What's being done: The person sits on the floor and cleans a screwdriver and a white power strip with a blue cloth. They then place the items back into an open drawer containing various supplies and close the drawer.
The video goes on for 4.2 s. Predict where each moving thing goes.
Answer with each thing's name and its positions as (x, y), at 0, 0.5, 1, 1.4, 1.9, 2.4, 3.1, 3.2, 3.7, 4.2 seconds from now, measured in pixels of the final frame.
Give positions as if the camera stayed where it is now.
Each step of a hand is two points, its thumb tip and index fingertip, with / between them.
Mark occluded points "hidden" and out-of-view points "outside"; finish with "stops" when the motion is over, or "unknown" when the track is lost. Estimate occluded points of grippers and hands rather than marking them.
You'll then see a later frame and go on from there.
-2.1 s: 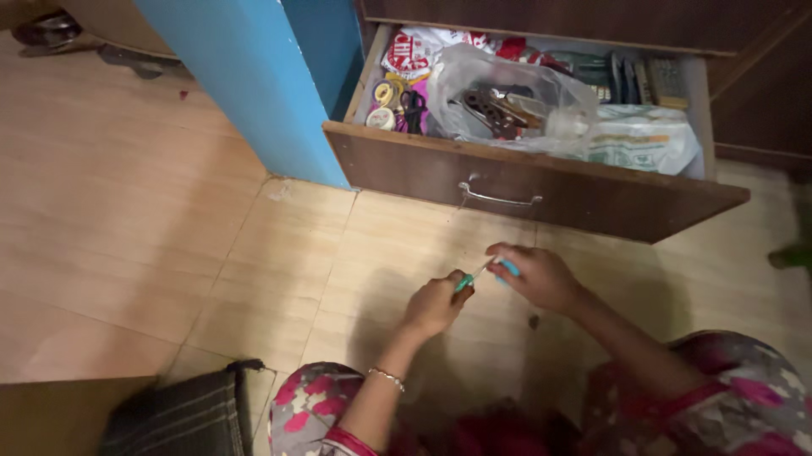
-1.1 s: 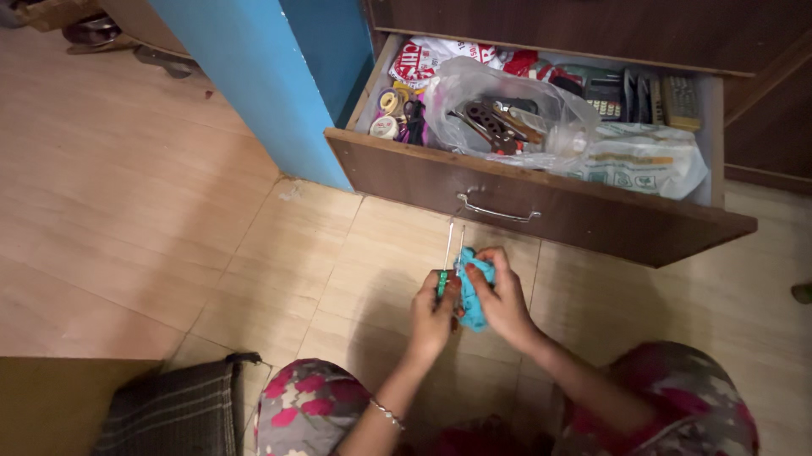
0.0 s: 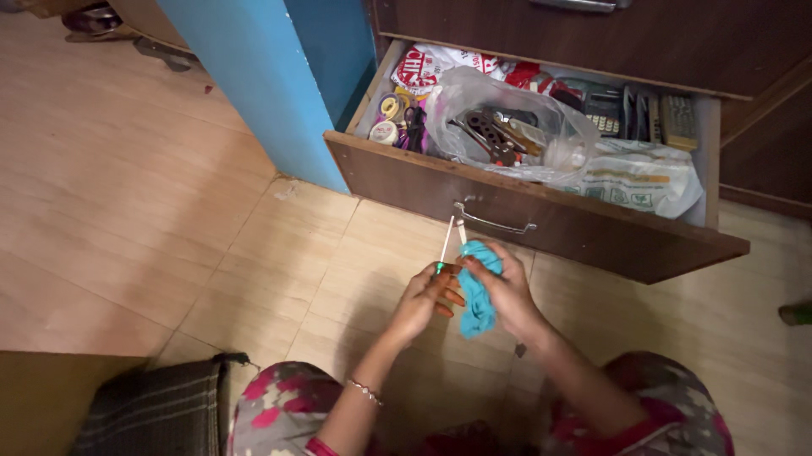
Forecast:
green-handled screwdriver: (443, 258) (393, 252) (388, 246) (355, 239) (398, 251) (386, 248) (379, 249) (406, 256) (458, 279) (440, 264)
clear-handled tester screwdriver: (463, 237) (442, 269) (443, 266) (423, 259) (429, 254) (418, 252) (408, 261) (426, 261) (466, 280) hidden
blue cloth: (477, 290) (458, 280) (466, 277) (465, 295) (474, 274) (469, 270) (459, 269) (447, 283) (494, 259) (451, 316)
left hand: (444, 271)/(457, 272) (429, 266)/(412, 265) (419, 248)/(407, 255) (388, 235)/(377, 246) (427, 266)/(414, 265) (423, 261)/(406, 265) (407, 258)/(397, 263) (434, 269)/(423, 267) (461, 293)/(450, 287) (447, 279)/(435, 281)
right hand: (472, 261)/(469, 246) (453, 282)/(456, 268) (461, 279)/(463, 261) (449, 272)/(447, 268) (450, 284)/(445, 269) (463, 248)/(463, 241) (459, 247)/(453, 240) (448, 260)/(441, 250) (498, 222)/(494, 222) (450, 264)/(443, 266)

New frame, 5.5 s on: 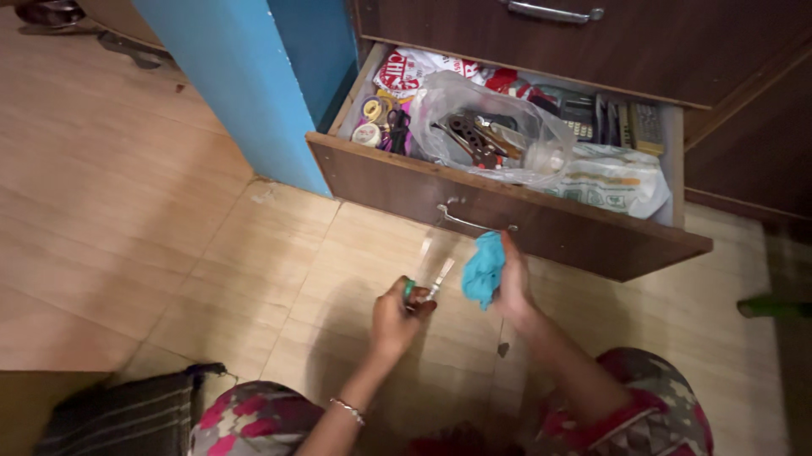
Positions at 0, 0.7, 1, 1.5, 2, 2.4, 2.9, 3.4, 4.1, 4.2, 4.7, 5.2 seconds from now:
green-handled screwdriver: (411, 281) (412, 273) (385, 255) (378, 252) (341, 264) (361, 268) (403, 248) (456, 270) (479, 276) (467, 264) (474, 305) (463, 277)
clear-handled tester screwdriver: (435, 286) (426, 274) (496, 250) (496, 191) (496, 135) (501, 133) hidden hidden hidden hidden hidden hidden
blue cloth: (483, 269) (457, 318) (509, 292) (560, 177) (561, 189) (565, 190) (615, 175) (524, 316) (484, 300) (475, 296) (487, 282) (495, 273)
left hand: (433, 303)/(419, 296) (432, 282)/(423, 288) (394, 261)/(403, 266) (385, 260)/(393, 258) (345, 274)/(352, 269) (357, 280)/(364, 283) (396, 262)/(407, 263) (459, 292)/(459, 277) (472, 302)/(474, 273) (466, 293)/(461, 266) (478, 325)/(476, 294) (466, 301)/(458, 286)
right hand: (502, 235)/(481, 245) (441, 293)/(437, 297) (509, 277)/(510, 272) (556, 156)/(571, 144) (505, 152)/(514, 142) (510, 150)/(518, 143) (685, 151)/(658, 148) (536, 288)/(534, 272) (488, 272)/(482, 262) (482, 277)/(473, 266) (485, 269)/(484, 259) (498, 259)/(499, 252)

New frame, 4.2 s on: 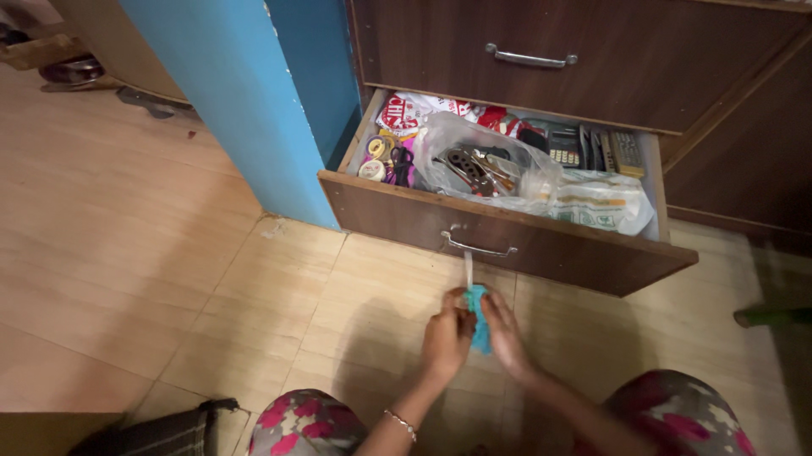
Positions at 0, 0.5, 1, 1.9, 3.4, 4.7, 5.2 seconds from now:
green-handled screwdriver: (469, 286) (479, 326) (466, 299) (508, 360) (454, 305) hidden (429, 309)
blue cloth: (478, 318) (487, 304) (495, 295) (497, 293) (466, 314) (475, 379) (494, 320)
left hand: (470, 314)/(464, 288) (484, 346)/(480, 315) (471, 323)/(462, 308) (507, 358)/(506, 352) (421, 287)/(428, 287) (489, 328)/(493, 313) (434, 308)/(434, 292)
right hand: (484, 299)/(474, 289) (485, 292)/(483, 282) (497, 281)/(497, 275) (496, 292)/(491, 294) (465, 323)/(467, 301) (470, 320)/(466, 334) (502, 298)/(489, 293)

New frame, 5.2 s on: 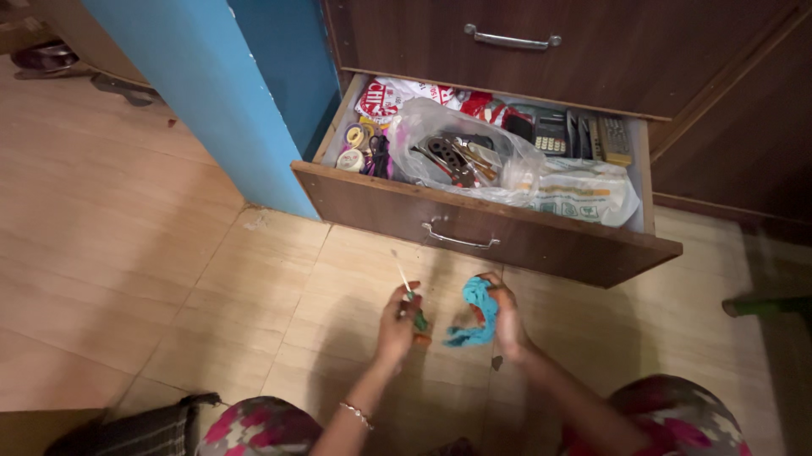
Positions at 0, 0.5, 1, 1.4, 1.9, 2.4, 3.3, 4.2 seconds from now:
green-handled screwdriver: (412, 301) (437, 319) (435, 320) (438, 329) (434, 312) (378, 315) (528, 228) (451, 161)
blue cloth: (478, 312) (493, 317) (508, 324) (468, 332) (477, 384) (492, 392) (550, 355) (525, 214)
left hand: (417, 300)/(418, 284) (437, 327)/(437, 322) (435, 324)/(435, 311) (434, 336)/(435, 331) (436, 318)/(435, 312) (371, 318)/(374, 311) (526, 235)/(520, 218) (472, 187)/(464, 182)
right hand: (486, 289)/(474, 283) (461, 327)/(438, 302) (458, 327)/(439, 305) (495, 308)/(487, 292) (453, 328)/(452, 313) (495, 367)/(476, 338) (539, 277)/(536, 255) (494, 161)/(510, 161)

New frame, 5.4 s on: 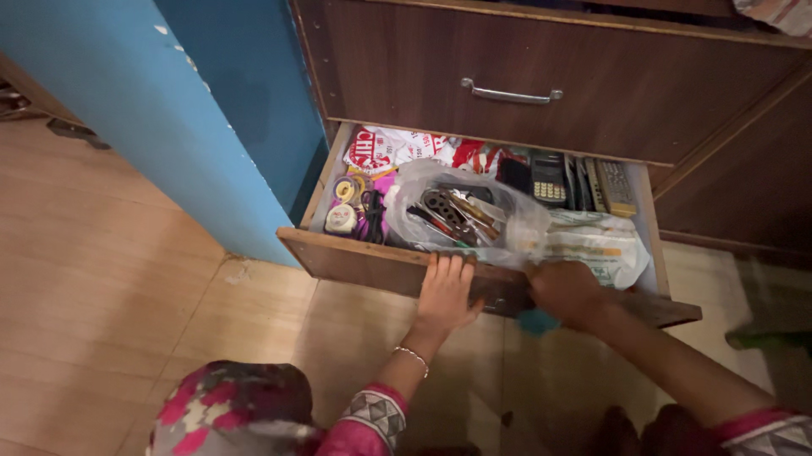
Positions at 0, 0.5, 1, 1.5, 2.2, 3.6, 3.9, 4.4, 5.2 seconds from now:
blue cloth: (538, 319) (498, 366) (461, 318) stops
translucent plastic bag of tools: (463, 213) (463, 213) (458, 212) (455, 221) (465, 205) (446, 225) (440, 222) (455, 233) (445, 227)
left hand: (483, 301)/(468, 257) (436, 305)/(458, 266) (407, 219)/(435, 199) (392, 188)/(393, 178) (407, 105)/(419, 109) (487, 235)/(482, 230) (474, 234)/(482, 225) (491, 213)/(495, 198) (486, 218)/(485, 212)
right hand: (539, 288)/(540, 279) (493, 346)/(488, 326) (499, 245)/(493, 221) (525, 265)/(536, 246) (565, 146)/(563, 155) (485, 183)/(486, 185) (452, 183)/(451, 184) (438, 187)/(426, 172) (469, 229)/(480, 196)

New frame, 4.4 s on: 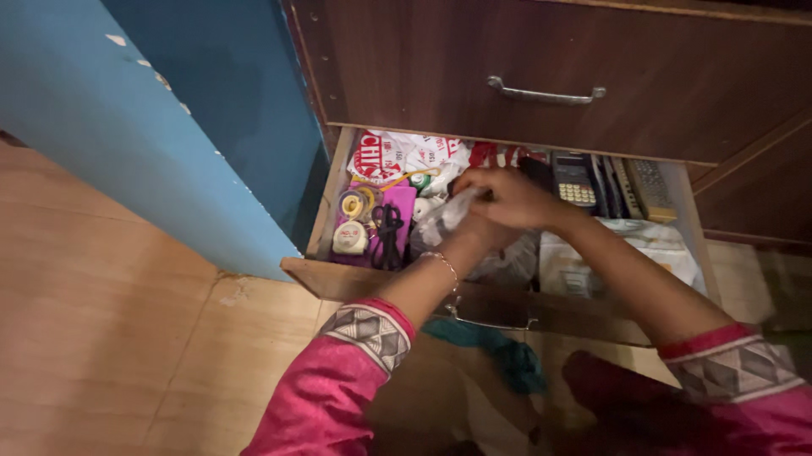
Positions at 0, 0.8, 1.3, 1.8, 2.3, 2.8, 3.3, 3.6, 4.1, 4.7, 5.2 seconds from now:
translucent plastic bag of tools: (473, 239) (465, 235) (489, 246) (487, 242) (490, 244) (487, 244) (484, 245) (485, 243) (485, 243) (484, 241) (479, 241)
left hand: (522, 226)/(526, 207) (526, 239)/(521, 230) (513, 215)/(506, 180) (521, 230)/(518, 220) (509, 214)/(509, 201) (518, 234)/(520, 236) (528, 233)/(510, 224) (507, 220)/(504, 202) (504, 206)/(497, 192) (502, 194)/(491, 190) (494, 184)/(490, 203)
right hand: (472, 208)/(456, 190) (508, 254)/(516, 212) (522, 243)/(523, 232) (505, 309)/(498, 281) (560, 225)/(569, 223) (532, 193)/(522, 164) (517, 198)/(510, 187) (511, 206)/(496, 203) (502, 240)/(488, 217) (492, 239)/(497, 208) (507, 247)/(512, 225)

